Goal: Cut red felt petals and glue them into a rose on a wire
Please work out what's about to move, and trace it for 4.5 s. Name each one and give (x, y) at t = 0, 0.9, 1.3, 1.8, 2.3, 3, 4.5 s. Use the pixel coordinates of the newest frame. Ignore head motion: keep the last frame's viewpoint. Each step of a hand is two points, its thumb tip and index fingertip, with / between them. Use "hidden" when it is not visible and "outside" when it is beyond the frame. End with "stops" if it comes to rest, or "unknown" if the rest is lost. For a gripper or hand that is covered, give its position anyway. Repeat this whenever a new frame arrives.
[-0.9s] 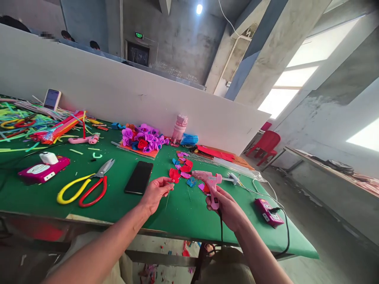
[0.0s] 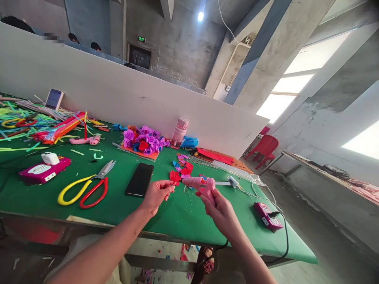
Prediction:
pink hot glue gun: (203, 185) (199, 185) (199, 184) (199, 184) (199, 184) (200, 184) (226, 204)
left hand: (177, 186)/(177, 185) (178, 187)/(178, 186) (179, 187)/(178, 186) (178, 187)/(178, 186) (178, 188)/(178, 186) (178, 187)/(178, 186) (183, 192)/(184, 190)
right hand: (202, 196)/(199, 193) (199, 196)/(200, 197) (199, 195)/(200, 198) (200, 195)/(201, 198) (199, 195)/(201, 198) (201, 194)/(203, 199) (229, 200)/(233, 206)

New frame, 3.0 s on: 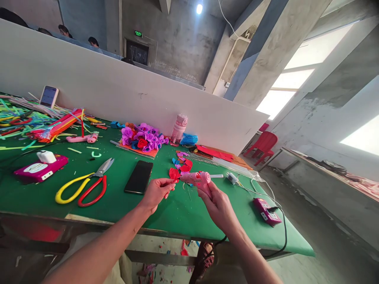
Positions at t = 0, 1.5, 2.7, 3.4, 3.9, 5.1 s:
wire stem with red bud: (174, 183) (179, 186) (184, 193) (183, 191) (181, 189) (189, 193)
pink hot glue gun: (200, 181) (226, 201) (230, 202) stops
left hand: (178, 184)/(178, 183) (183, 189)/(183, 187) (189, 195)/(185, 197) (189, 195)/(183, 198) (185, 190)/(181, 192) (193, 199)/(186, 201)
right hand: (200, 191)/(203, 195) (228, 196)/(232, 202) (189, 186)/(183, 189) (186, 187)/(182, 191) (195, 183)/(189, 188) (191, 185)/(188, 189)

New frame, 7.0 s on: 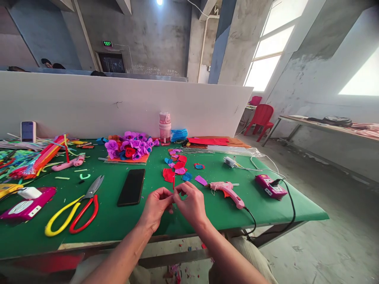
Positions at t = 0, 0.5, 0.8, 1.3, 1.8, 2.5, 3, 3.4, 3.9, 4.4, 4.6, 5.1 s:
wire stem with red bud: (174, 189) (174, 190) (174, 190) (174, 192) (165, 194) (181, 189) (183, 195) (183, 195) (187, 190) (182, 189) stops
left hand: (179, 194)/(173, 200) (179, 195)/(173, 200) (180, 196)/(172, 201) (179, 196)/(172, 202) (169, 190)/(166, 192) (183, 198)/(179, 201) (184, 200)/(181, 200) (184, 199)/(182, 198) (187, 204)/(184, 208) (183, 196)/(182, 201) (183, 197)/(180, 203) (182, 197)/(180, 198)
right hand: (178, 192)/(175, 196) (179, 193)/(177, 196) (179, 192)/(177, 197) (178, 195)/(177, 199) (152, 249)/(160, 252) (179, 189)/(178, 194) (183, 186)/(182, 190) (184, 185)/(184, 190) (189, 181)/(188, 185) (181, 188)/(181, 194) stops

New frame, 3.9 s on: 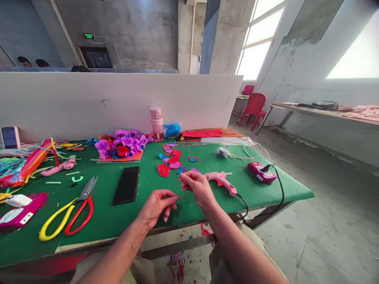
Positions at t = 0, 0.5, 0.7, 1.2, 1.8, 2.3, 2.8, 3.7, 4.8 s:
wire stem with red bud: (180, 183) (175, 183) (174, 183) (175, 182) (155, 178) (151, 178) (148, 174) (166, 191) (166, 186)
pink hot glue gun: (220, 179) (220, 179) (220, 179) (220, 179) (220, 179) (220, 179) (220, 179) hidden (181, 200)
red felt petal: (174, 159) (174, 159) (174, 159) (174, 159) (174, 159) (172, 159) (163, 178) (169, 199) (168, 203)
left hand: (180, 197)/(178, 201) (176, 190)/(176, 194) (176, 190)/(174, 197) (175, 191)/(174, 191) (157, 176)/(156, 179) (153, 177)/(153, 180) (159, 177)/(159, 179) (170, 194)/(165, 196) (162, 201)/(165, 202)
right hand: (181, 174)/(181, 178) (173, 182)/(174, 188) (171, 184)/(173, 189) (172, 183)/(172, 188) (178, 160)/(179, 165) (171, 158)/(175, 159) (165, 179)/(168, 181) unknown

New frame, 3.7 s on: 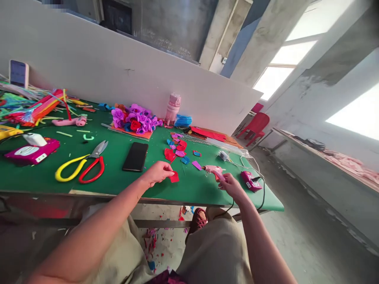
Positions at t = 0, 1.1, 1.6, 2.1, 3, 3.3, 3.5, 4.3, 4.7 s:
left hand: (177, 173)/(172, 174) (166, 178)/(169, 179) stops

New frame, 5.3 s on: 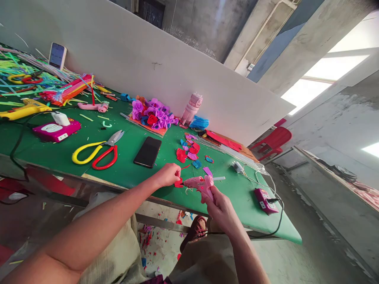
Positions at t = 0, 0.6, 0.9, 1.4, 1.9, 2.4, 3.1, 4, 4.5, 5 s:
wire stem with red bud: (184, 167) (184, 168) (184, 168) (184, 167) (184, 168) (184, 168) (189, 163) (187, 154) (193, 165) (195, 169)
pink hot glue gun: (202, 185) (200, 186) (203, 186) (205, 185) (199, 186) (206, 186) (233, 185) (238, 186) stops
red felt petal: (178, 183) (178, 183) (179, 183) (178, 183) (178, 183) (179, 183) (191, 178) (202, 166) stops
left hand: (176, 179)/(178, 181) (176, 179)/(178, 181) (176, 179)/(178, 181) (176, 179)/(178, 181) (176, 179)/(178, 181) (176, 179)/(178, 181) (193, 174)/(188, 174) (187, 161)/(188, 160) (194, 169)/(189, 170) (197, 173)/(192, 175)
right hand: (204, 193)/(206, 200) (202, 194)/(202, 201) (205, 194)/(205, 201) (206, 194)/(207, 201) (201, 195)/(201, 202) (208, 194)/(209, 202) (234, 188)/(235, 196) (205, 165)/(199, 166) (204, 164)/(199, 168) (205, 166)/(199, 169)

